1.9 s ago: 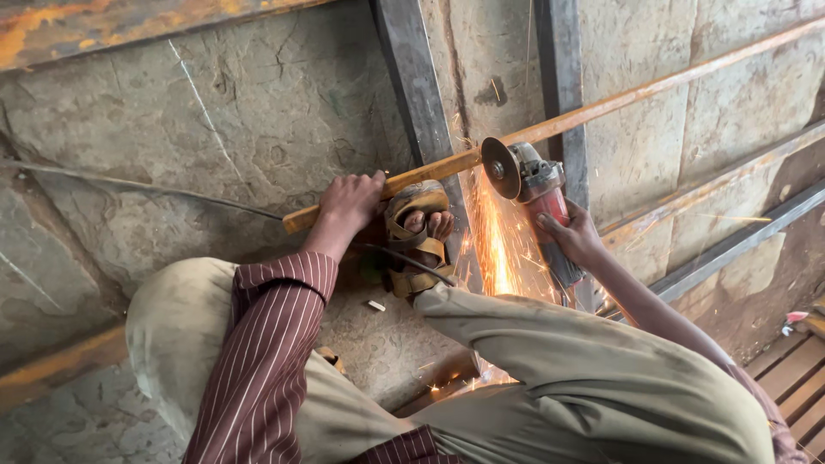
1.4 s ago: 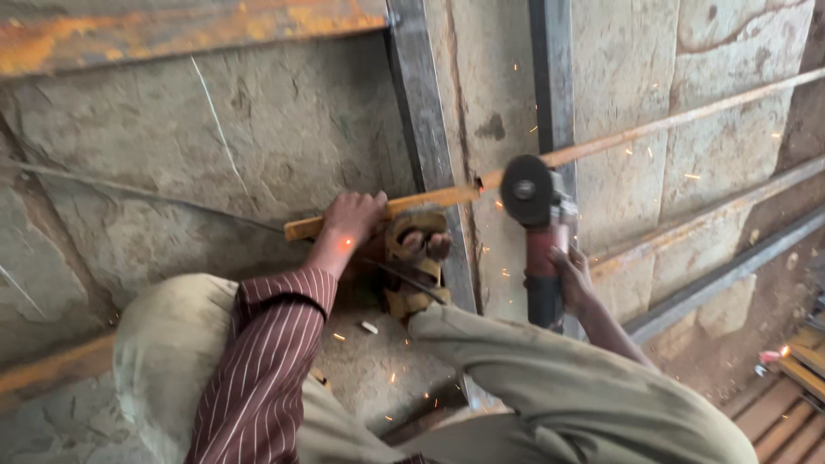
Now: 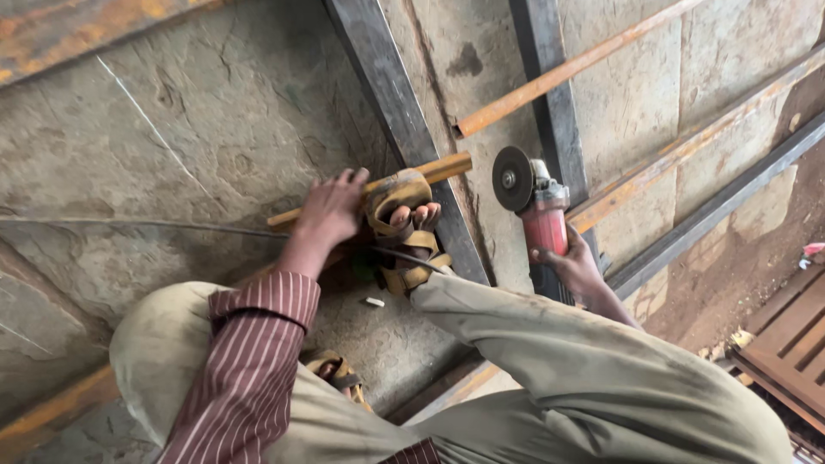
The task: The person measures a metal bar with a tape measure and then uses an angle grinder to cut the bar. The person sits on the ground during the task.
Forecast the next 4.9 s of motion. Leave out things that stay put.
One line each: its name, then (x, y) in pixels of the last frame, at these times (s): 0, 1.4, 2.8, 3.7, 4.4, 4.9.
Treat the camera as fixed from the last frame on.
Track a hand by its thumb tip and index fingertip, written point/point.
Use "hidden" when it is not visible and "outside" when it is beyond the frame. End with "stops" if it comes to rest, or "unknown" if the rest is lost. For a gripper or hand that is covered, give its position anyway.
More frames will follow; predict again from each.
red angle grinder: (543, 222) (543, 221) (543, 221) (549, 219) (556, 231) (552, 219)
short rusty square tube: (371, 191) (393, 192) stops
left hand: (350, 209)/(364, 172) (361, 214)/(380, 175) (350, 197)/(371, 170) (374, 206)/(377, 187) (364, 193)/(378, 171) (347, 203)/(370, 172)
right hand: (535, 252)/(546, 225) (537, 252)/(552, 212) (536, 252)/(550, 215) (543, 252)/(552, 206) (543, 262)/(544, 245) (551, 236)/(552, 212)

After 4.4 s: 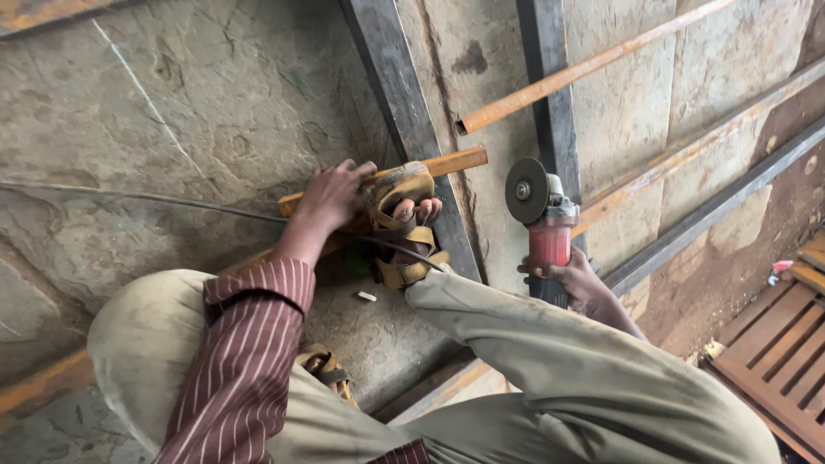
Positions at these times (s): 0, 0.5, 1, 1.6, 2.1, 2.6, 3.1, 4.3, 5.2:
red angle grinder: (549, 236) (547, 223) (548, 211) (553, 213) (548, 217) (543, 232) (536, 230) (547, 235) (555, 219)
left hand: (360, 187)/(376, 165) (341, 196)/(367, 166) (363, 204)/(377, 173) (362, 201)/(378, 173) (368, 200)/(379, 171) (362, 197)/(380, 169) (366, 198)/(378, 172) (367, 197)/(375, 173) (358, 202)/(380, 168)
right hand: (535, 266)/(535, 249) (545, 240)/(547, 216) (544, 230)/(545, 211) (550, 233)/(550, 215) (542, 239)/(544, 213) (535, 255)/(539, 230) (524, 257)/(531, 224) (554, 238)/(547, 230) (563, 220)/(551, 219)

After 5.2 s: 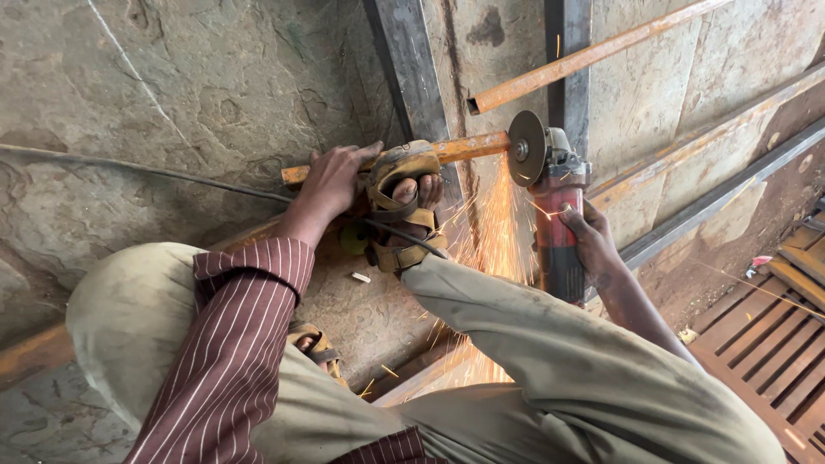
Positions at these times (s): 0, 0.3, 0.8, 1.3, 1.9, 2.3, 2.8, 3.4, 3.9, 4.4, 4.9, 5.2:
red angle grinder: (557, 206) (549, 219) (542, 213) (547, 207) (544, 206) (544, 220) (545, 207) (545, 214) (537, 215) (532, 213) (550, 227) (553, 225)
left hand: (354, 177)/(380, 141) (360, 183)/(381, 142) (356, 174)/(380, 141) (349, 168)/(376, 138) (357, 164)/(369, 143) (356, 157)/(367, 136) (356, 167)/(360, 148) (342, 164)/(363, 131) (347, 165)/(375, 136) (354, 170)/(372, 141) (358, 163)/(376, 149) (343, 168)/(359, 134)
right hand: (565, 208)/(552, 206) (552, 223)/(545, 217) (533, 232)/(539, 213) (531, 232)/(589, 182) (523, 232)/(584, 188) (542, 236)/(546, 211) (542, 224)/(549, 197) (541, 229)/(543, 205) (530, 229)/(547, 196) (515, 239)/(570, 201) (559, 244)/(549, 225) (546, 257)/(538, 237)

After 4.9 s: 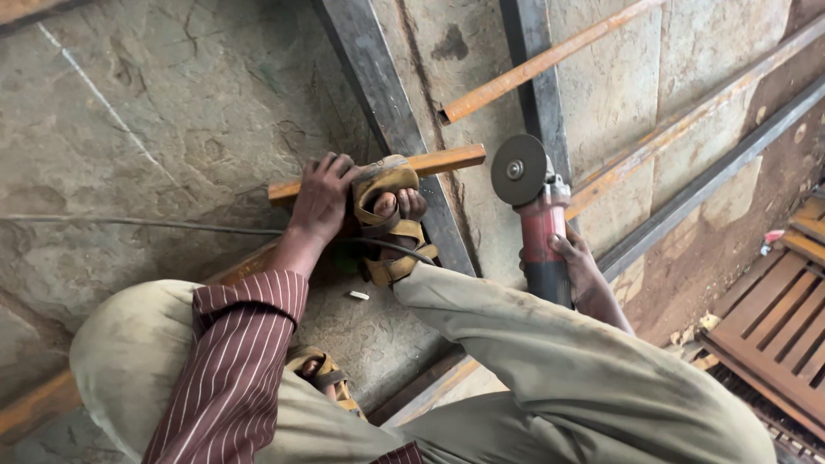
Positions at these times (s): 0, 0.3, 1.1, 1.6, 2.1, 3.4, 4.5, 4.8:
red angle grinder: (541, 226) (545, 224) (529, 221) (530, 223) (529, 214) (527, 214) (652, 138) (524, 189)
left hand: (345, 185)/(361, 169) (332, 192)/(343, 158) (354, 185)/(355, 172) (340, 178)/(354, 155) (356, 180)/(357, 166) (355, 178)/(354, 173) (583, 261)/(624, 254) (507, 274)/(479, 233)
right hand: (552, 241)/(541, 224) (541, 256)/(532, 237) (535, 211)/(523, 217) (537, 211)/(527, 217) (535, 203)/(526, 203) (530, 205)/(527, 203) (655, 170)/(607, 170) (513, 203)/(492, 195)

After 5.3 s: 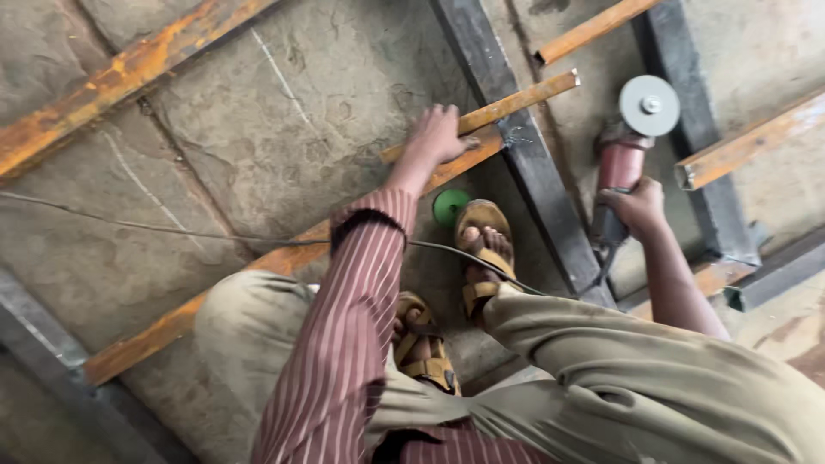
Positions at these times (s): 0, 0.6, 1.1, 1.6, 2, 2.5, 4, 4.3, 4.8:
red angle grinder: (623, 162) (616, 165) (619, 169) (610, 172) (607, 180) (609, 184) (610, 164) stops
short rusty square tube: (482, 117) (354, 105) (326, 112) (347, 94) (432, 42) (449, 50) (447, 26) stops
small white chalk piece: (456, 250) (456, 250) (456, 250) (456, 250) (456, 250) (456, 250) hidden hidden (530, 184)
left hand: (476, 140)/(452, 109) (385, 127)/(372, 115) (354, 117)/(340, 120) (370, 109)/(361, 108) (448, 65)/(433, 61) (467, 57)/(449, 54) (159, 175)/(135, 163) (428, 21)/(410, 32) (477, 14)/(458, 18)
right hand: (596, 190)/(615, 187) (587, 194)/(638, 182) (594, 198)/(643, 182) (583, 203)/(644, 181) (580, 211)/(633, 195) (579, 217)/(636, 199) (459, 264)/(440, 247) (492, 218)/(483, 201) (546, 182)/(541, 175)

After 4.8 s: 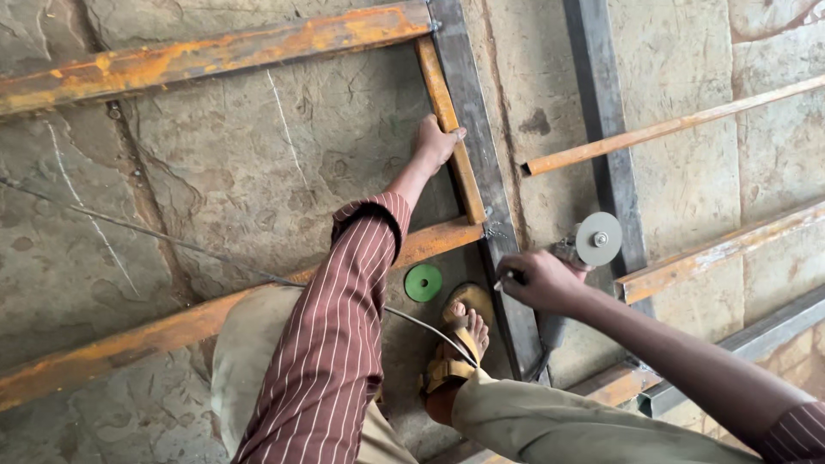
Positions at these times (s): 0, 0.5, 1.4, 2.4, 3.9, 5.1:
short rusty square tube: (450, 129) (458, 136) (464, 131) (468, 144) (428, 215) (430, 218)
small white chalk piece: (499, 285) (490, 217) hidden hidden (531, 202) hidden
left hand: (470, 124)/(453, 122) (478, 124)/(453, 116) (481, 121)/(462, 117) (486, 119)/(462, 113) (419, 227)/(420, 206) (422, 231)/(426, 206)
right hand: (509, 282)/(504, 275) (502, 220)/(496, 211) (471, 226)/(479, 224) (564, 220)/(562, 208) (530, 213)/(532, 205) (527, 239)/(529, 231)

